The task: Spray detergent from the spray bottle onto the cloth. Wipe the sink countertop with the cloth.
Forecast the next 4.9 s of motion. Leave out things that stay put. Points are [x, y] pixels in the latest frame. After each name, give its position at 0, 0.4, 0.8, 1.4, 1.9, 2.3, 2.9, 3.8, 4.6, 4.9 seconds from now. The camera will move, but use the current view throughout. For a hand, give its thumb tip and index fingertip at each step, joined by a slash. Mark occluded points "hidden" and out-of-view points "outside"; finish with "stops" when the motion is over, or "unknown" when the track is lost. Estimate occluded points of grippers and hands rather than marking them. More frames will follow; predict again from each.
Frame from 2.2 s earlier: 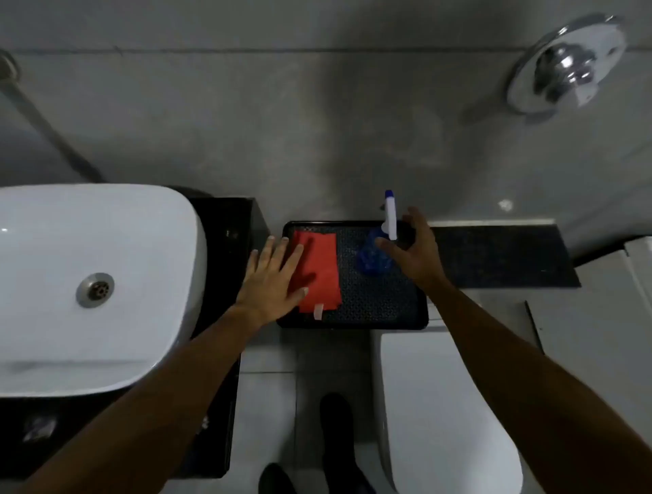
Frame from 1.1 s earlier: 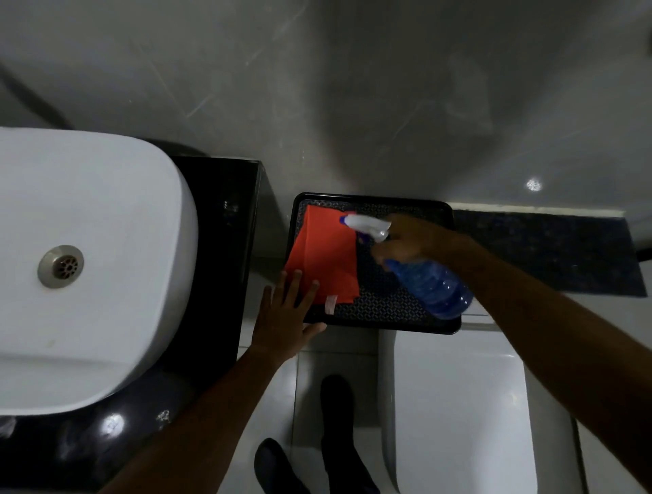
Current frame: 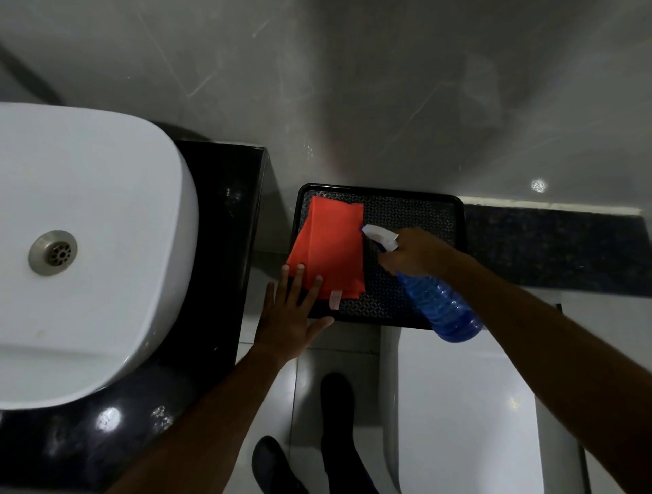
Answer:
blue spray bottle: [429, 293] [431, 298] [443, 313] [437, 267] [418, 238] [427, 231] stops
red cloth: [330, 247] [330, 247] [330, 247] [330, 247] [330, 247] [330, 247] [329, 245] [239, 162] [241, 248] [198, 350]
left hand: [329, 317]/[315, 276] [330, 318]/[316, 276] [330, 317]/[316, 275] [329, 317]/[315, 274] [330, 317]/[317, 274] [332, 315]/[317, 273] [331, 316]/[320, 271] [210, 258]/[155, 191] [54, 321]/[36, 259] [62, 319]/[59, 261]
right hand: [383, 262]/[391, 263] [382, 273]/[370, 253] [391, 289]/[401, 284] [405, 227]/[400, 212] [421, 202]/[435, 182] [371, 276]/[376, 281] [343, 234]/[344, 233] [217, 202]/[195, 178] [219, 284]/[216, 257] [186, 408]/[177, 373]

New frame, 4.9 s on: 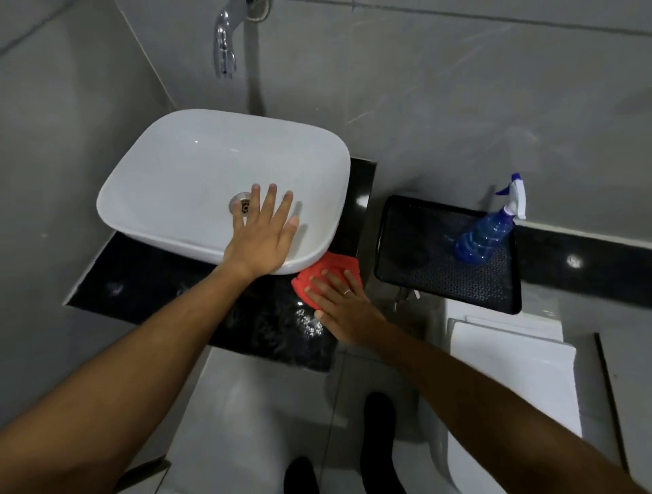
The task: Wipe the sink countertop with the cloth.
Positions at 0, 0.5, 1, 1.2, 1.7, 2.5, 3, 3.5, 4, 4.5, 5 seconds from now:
red cloth: [326, 281] [308, 347] [318, 295] [307, 343] [332, 312] [368, 179] [340, 254] [314, 328] [315, 317] [318, 331] [309, 320]
left hand: [291, 221]/[286, 194] [294, 224]/[289, 200] [294, 224]/[290, 200] [294, 225]/[290, 201] [296, 225]/[291, 202] [296, 224]/[289, 198] [298, 224]/[292, 199] [297, 224]/[290, 199] [294, 222]/[286, 197] [309, 290]/[307, 287] [333, 306]/[320, 276]
right hand: [320, 314]/[312, 293] [306, 385]/[289, 365] [311, 325]/[300, 305] [303, 378]/[289, 355] [319, 325]/[349, 300] [361, 176]/[377, 167] [331, 271]/[331, 251] [297, 352]/[291, 326] [279, 303]/[312, 282] [323, 234]/[324, 203] [289, 220]/[297, 187]

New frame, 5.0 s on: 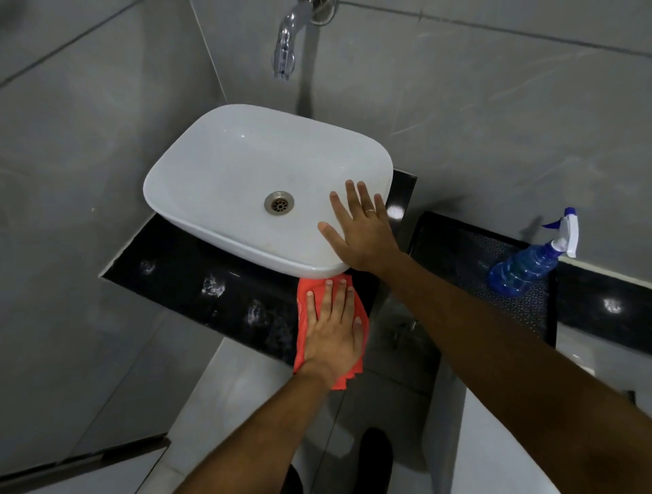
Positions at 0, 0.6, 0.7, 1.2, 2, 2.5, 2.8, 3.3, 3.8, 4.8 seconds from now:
red cloth: [330, 328] [256, 316] [242, 310] [205, 287] [142, 256] [158, 249] [187, 279] [246, 308] [173, 280] [150, 281]
left hand: [356, 317]/[346, 285] [279, 314]/[281, 282] [265, 309]/[268, 277] [225, 285]/[232, 256] [161, 249]/[169, 226] [178, 243]/[183, 219] [209, 275]/[214, 247] [269, 306]/[274, 276] [192, 277]/[198, 252] [161, 287]/[162, 263]
right hand: [325, 225]/[336, 192] [263, 244]/[263, 206] [246, 248]/[243, 211] [218, 244]/[217, 210] [182, 234]/[184, 201] [188, 228]/[190, 198] [184, 230]/[186, 200] [185, 233]/[184, 202] [189, 233]/[188, 201] [183, 229]/[182, 199]

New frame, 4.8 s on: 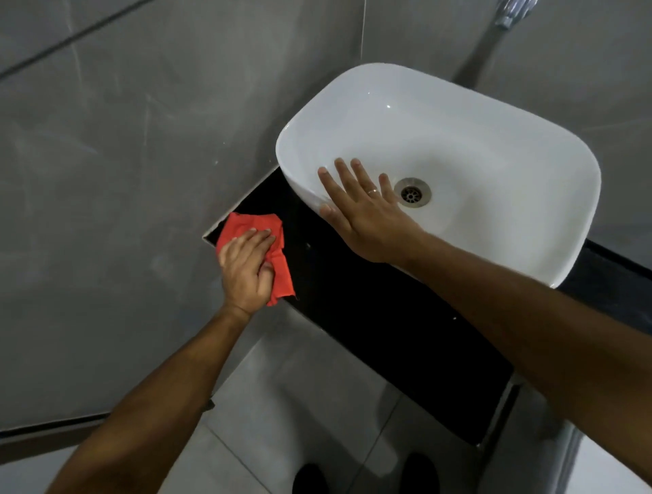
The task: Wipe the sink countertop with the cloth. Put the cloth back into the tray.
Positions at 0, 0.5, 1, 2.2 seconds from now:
red cloth: [256, 255] [369, 338] [447, 390] [549, 416]
left hand: [266, 264]/[270, 237] [385, 358]/[392, 323] [479, 415]/[473, 367] [573, 362]/[564, 348]
right hand: [325, 207]/[324, 169] [405, 253]/[397, 205] [521, 269]/[517, 225] [594, 381]/[618, 379]

